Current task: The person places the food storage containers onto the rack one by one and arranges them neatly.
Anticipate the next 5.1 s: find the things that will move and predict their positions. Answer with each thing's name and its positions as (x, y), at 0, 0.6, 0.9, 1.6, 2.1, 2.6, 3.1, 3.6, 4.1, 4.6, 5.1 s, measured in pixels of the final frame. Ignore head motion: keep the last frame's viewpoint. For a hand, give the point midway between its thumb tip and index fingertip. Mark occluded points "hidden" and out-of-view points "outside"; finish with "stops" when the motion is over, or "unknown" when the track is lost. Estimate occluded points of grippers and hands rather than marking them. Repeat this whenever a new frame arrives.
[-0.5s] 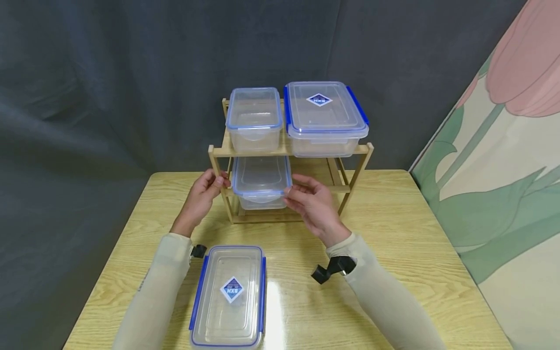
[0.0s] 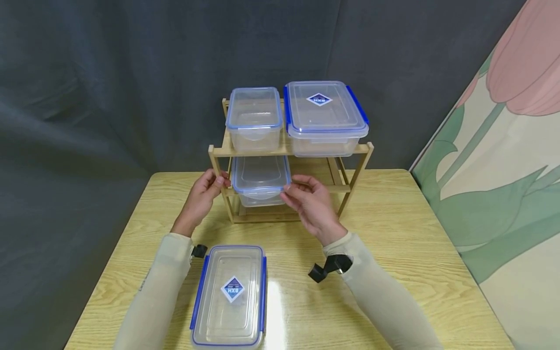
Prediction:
clear container with dark blue clips and diamond label: (230, 296) (230, 296) (230, 296) (230, 296) (230, 296) (230, 296) (230, 296) (231, 295) (234, 290) (239, 286) (243, 284)
right hand: (295, 184) (292, 208) (287, 228) (275, 268) (273, 293) (271, 303) (267, 308) (265, 310) (268, 301) (274, 291) (278, 294)

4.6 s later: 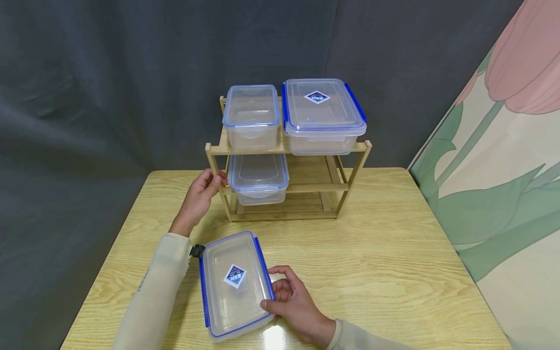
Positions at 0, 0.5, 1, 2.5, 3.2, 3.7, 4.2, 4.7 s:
clear container with dark blue clips and diamond label: (236, 285) (241, 283) (249, 280) (296, 264) (329, 238) (339, 220) (334, 207) (330, 200)
right hand: (271, 290) (276, 293) (286, 288) (340, 275) (376, 257) (382, 238) (374, 222) (371, 212)

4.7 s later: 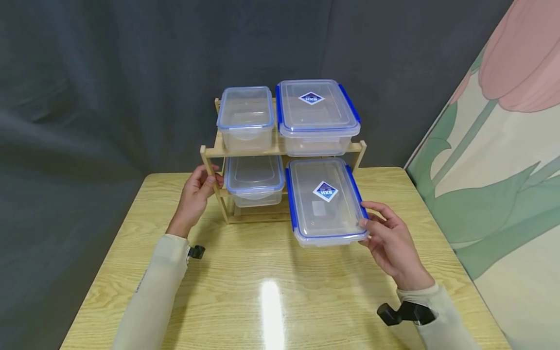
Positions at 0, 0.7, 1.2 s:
clear container with dark blue clips and diamond label: (326, 200) (322, 191) (320, 184)
right hand: (366, 211) (363, 200) (362, 192)

